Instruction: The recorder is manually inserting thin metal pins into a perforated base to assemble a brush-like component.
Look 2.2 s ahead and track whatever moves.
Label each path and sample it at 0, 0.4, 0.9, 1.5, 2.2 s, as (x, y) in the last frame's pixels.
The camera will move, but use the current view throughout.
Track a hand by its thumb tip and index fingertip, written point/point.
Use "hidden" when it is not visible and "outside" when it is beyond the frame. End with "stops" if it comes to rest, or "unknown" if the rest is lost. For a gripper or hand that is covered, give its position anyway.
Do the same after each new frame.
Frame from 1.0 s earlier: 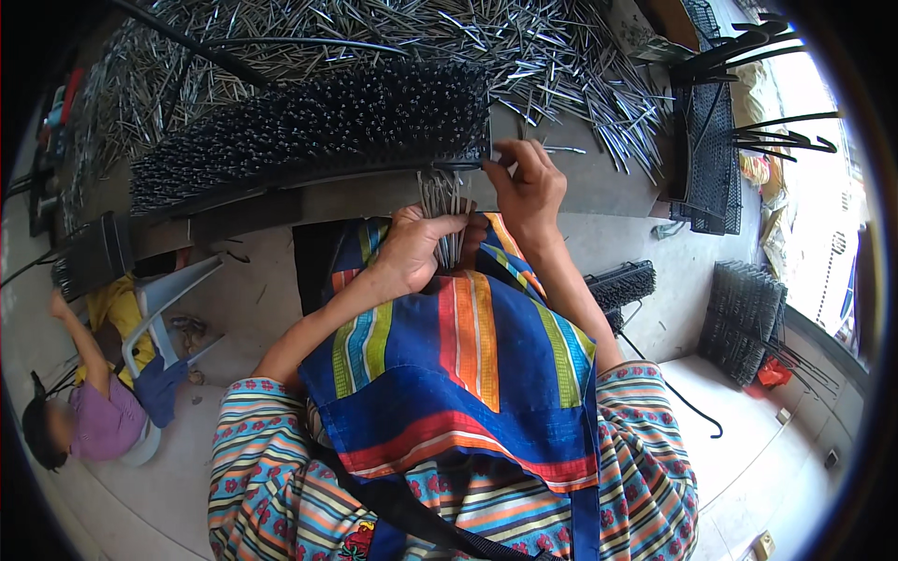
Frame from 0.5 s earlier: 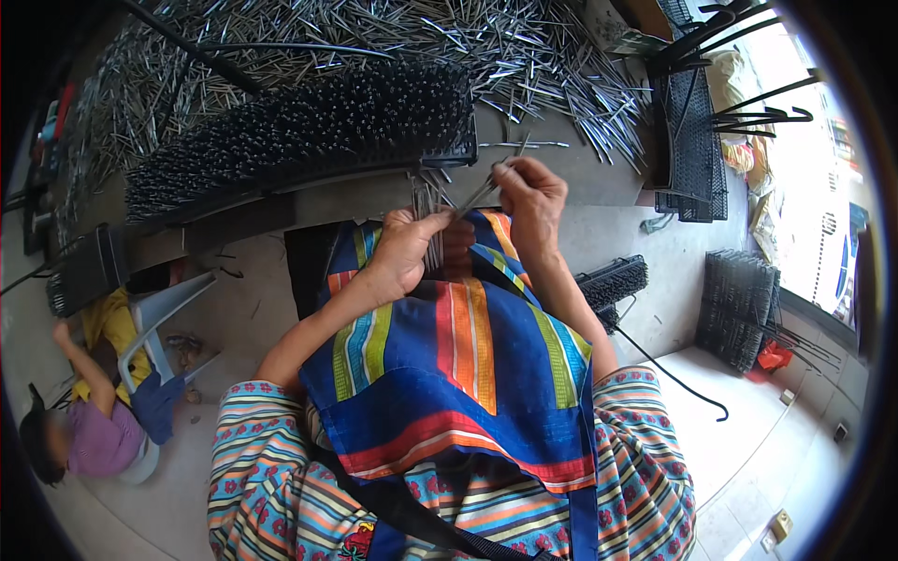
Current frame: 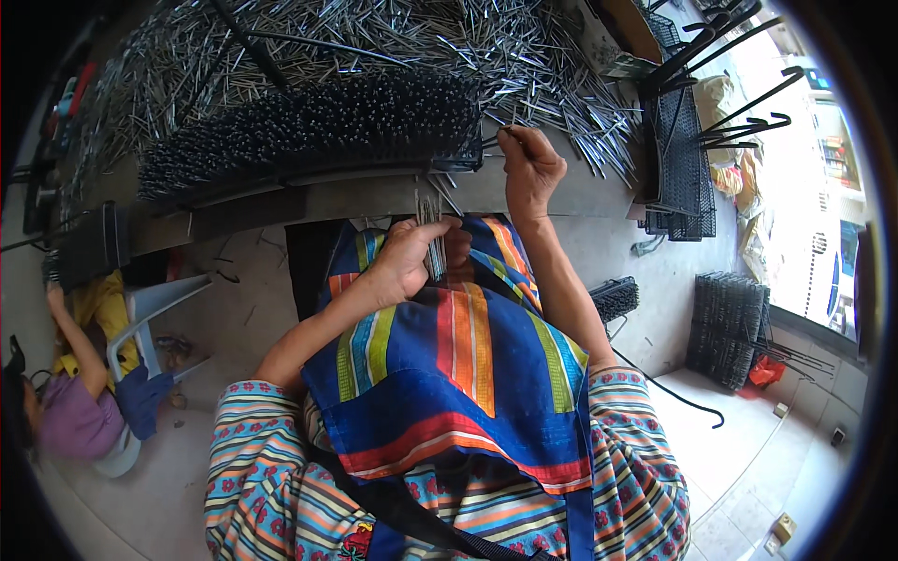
bundle of thin metal pins: (432, 236) (433, 233) (420, 239) (388, 226) (321, 207)
left hand: (448, 223)/(460, 223) (445, 223)/(456, 224) (431, 223)/(444, 223) (403, 217)/(414, 215) (345, 194)/(350, 195)
right hand: (501, 139)/(505, 135) (487, 134)/(492, 131) (485, 134)/(490, 128) (493, 139)/(494, 113) (472, 149)/(474, 115)

